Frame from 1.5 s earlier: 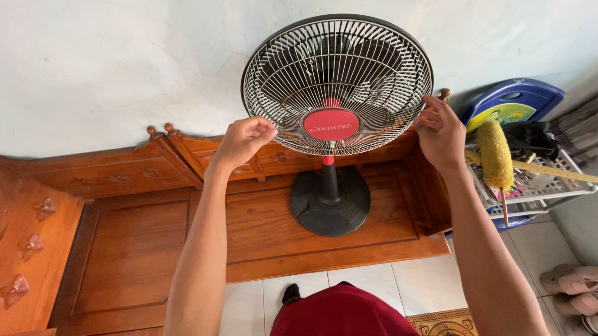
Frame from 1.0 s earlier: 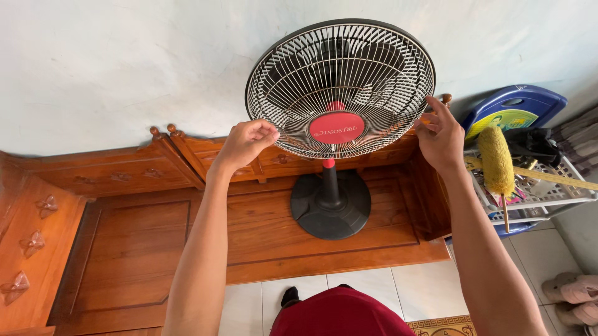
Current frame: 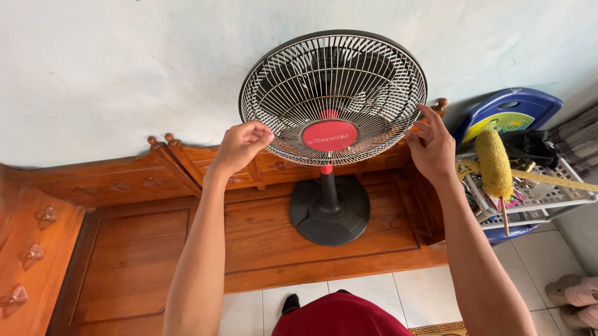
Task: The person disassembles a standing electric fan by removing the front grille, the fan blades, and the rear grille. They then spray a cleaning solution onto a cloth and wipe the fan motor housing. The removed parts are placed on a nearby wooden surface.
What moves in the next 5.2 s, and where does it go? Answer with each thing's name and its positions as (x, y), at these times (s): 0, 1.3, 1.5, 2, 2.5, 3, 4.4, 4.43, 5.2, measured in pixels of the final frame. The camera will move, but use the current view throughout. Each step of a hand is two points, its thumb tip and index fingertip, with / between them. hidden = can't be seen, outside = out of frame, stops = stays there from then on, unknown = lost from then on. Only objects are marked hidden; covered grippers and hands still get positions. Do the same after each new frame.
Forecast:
left hand: (273, 136)/(272, 137) (272, 131)/(270, 129) (273, 131)/(271, 131) (272, 132)/(271, 130) (274, 129)/(272, 130) (274, 128)/(272, 128) (319, 81)/(312, 43) stops
right hand: (406, 133)/(421, 105) (403, 134)/(424, 103) (403, 133)/(425, 100) (400, 137)/(428, 97) (399, 136)/(431, 97) (400, 135)/(429, 98) (359, 64)/(366, 54) (358, 65)/(365, 56) (354, 63)/(361, 68)

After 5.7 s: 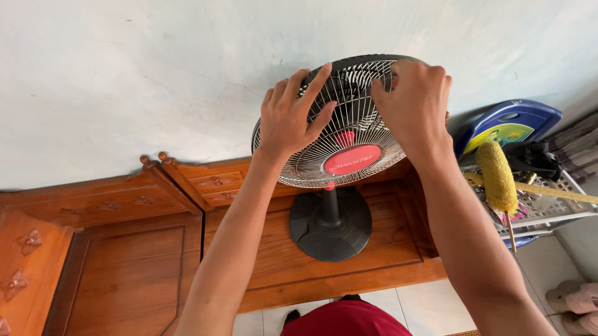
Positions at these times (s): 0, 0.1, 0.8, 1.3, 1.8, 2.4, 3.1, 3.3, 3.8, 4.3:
white wire front grille with red badge: (350, 147) (351, 147) (351, 150) (350, 157) (348, 156) (349, 170) (390, 222) (436, 260) outside outside
black standing fan with rear grille: (344, 125) (343, 126) (340, 124) (342, 122) (343, 123) (342, 115) (323, 123) stops
left hand: (333, 101)/(327, 66) (323, 92)/(326, 64) (304, 81)/(315, 64) (308, 81)/(314, 52) (321, 90)/(321, 59) (319, 95)/(306, 51) (327, 170)/(315, 186) (355, 213)/(346, 221) (413, 319)/(405, 319) outside
right hand: (380, 84)/(393, 94) (379, 78)/(386, 73) (397, 81)/(403, 74) (388, 90)/(396, 85) (374, 83)/(381, 79) (381, 116)/(387, 110) (459, 198)/(468, 192) (518, 255)/(527, 254) outside outside

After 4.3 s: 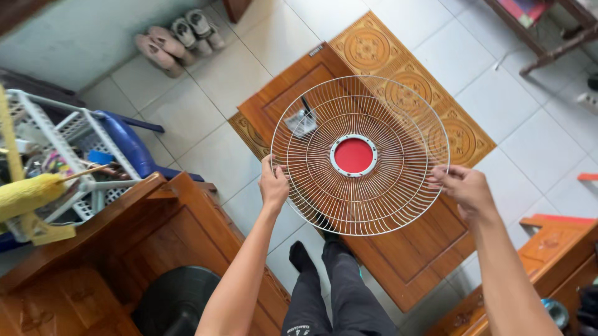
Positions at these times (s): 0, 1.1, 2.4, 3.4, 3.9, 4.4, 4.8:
white wire front grille with red badge: (356, 156) (352, 152) (347, 331) hidden hidden hidden hidden
black standing fan with rear grille: (178, 303) (178, 303) (178, 303) outside outside outside outside
left hand: (279, 168)/(275, 156) (311, 154)/(308, 148) outside outside outside outside outside
right hand: (436, 171)/(434, 169) (395, 162)/(395, 160) outside outside outside outside outside

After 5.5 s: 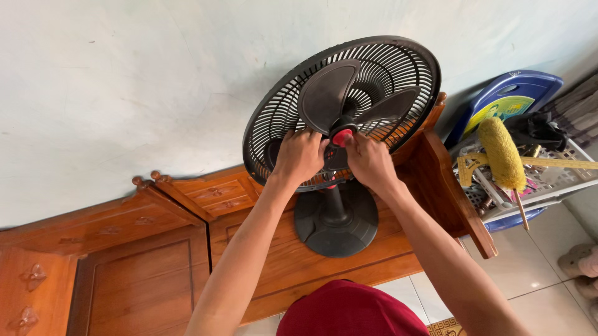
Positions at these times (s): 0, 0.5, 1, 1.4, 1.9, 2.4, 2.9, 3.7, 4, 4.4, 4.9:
right hand: (346, 138)/(349, 143) (351, 137)/(346, 151) (351, 136)/(343, 152) (343, 140)/(352, 148) (344, 140)/(351, 154) (341, 150)/(356, 148) (337, 147)/(351, 153) (338, 144)/(353, 146) (347, 139)/(352, 151) (341, 145)/(345, 153) (342, 143)/(355, 158)

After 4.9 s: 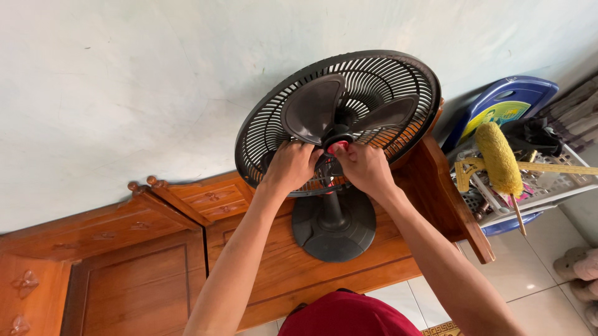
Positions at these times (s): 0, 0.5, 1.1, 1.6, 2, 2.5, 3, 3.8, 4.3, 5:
red blade lock cap: (339, 148) (339, 147) (341, 148) (340, 149) (339, 150) (339, 152) (349, 150) (345, 156) (354, 156) (355, 154)
left hand: (320, 151)/(316, 146) (320, 150)/(317, 144) (320, 151)/(317, 146) (321, 151)/(316, 147) (320, 152)/(318, 145) (323, 146)/(313, 155) (321, 138)/(309, 152) (323, 132)/(309, 163) (319, 136)/(307, 170) (308, 133)/(306, 169)
right hand: (336, 148)/(350, 162) (345, 142)/(340, 162) (340, 150)/(351, 145) (334, 158)/(351, 143) (340, 149)/(341, 156) (343, 150)/(337, 155) (350, 149)/(347, 141) (347, 157)/(342, 143) (339, 155)/(347, 157) (339, 151)/(350, 154)

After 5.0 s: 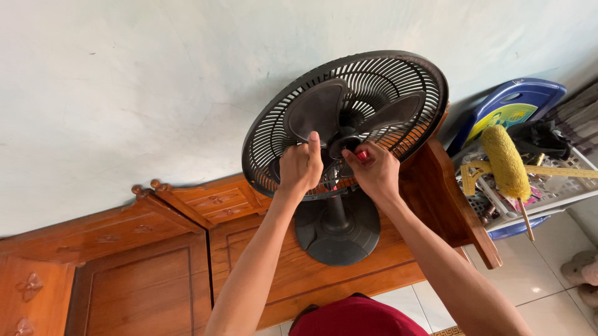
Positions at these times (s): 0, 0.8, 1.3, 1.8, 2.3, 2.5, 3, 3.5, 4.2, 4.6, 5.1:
left hand: (314, 134)/(311, 170) (316, 142)/(314, 169) (337, 150)/(325, 151) (336, 134)/(325, 161) (325, 133)/(321, 164) (326, 134)/(321, 163) (321, 131)/(317, 164) (324, 134)/(319, 163) (319, 135)/(324, 159) (312, 133)/(325, 158) (306, 132)/(327, 152)
right hand: (344, 152)/(356, 155) (344, 155)/(354, 157) (346, 157)/(356, 147) (350, 151)/(361, 142) (349, 152)/(359, 147) (350, 153)/(359, 149) (349, 153)/(355, 148) (348, 155)/(356, 150) (349, 156)/(358, 154) stops

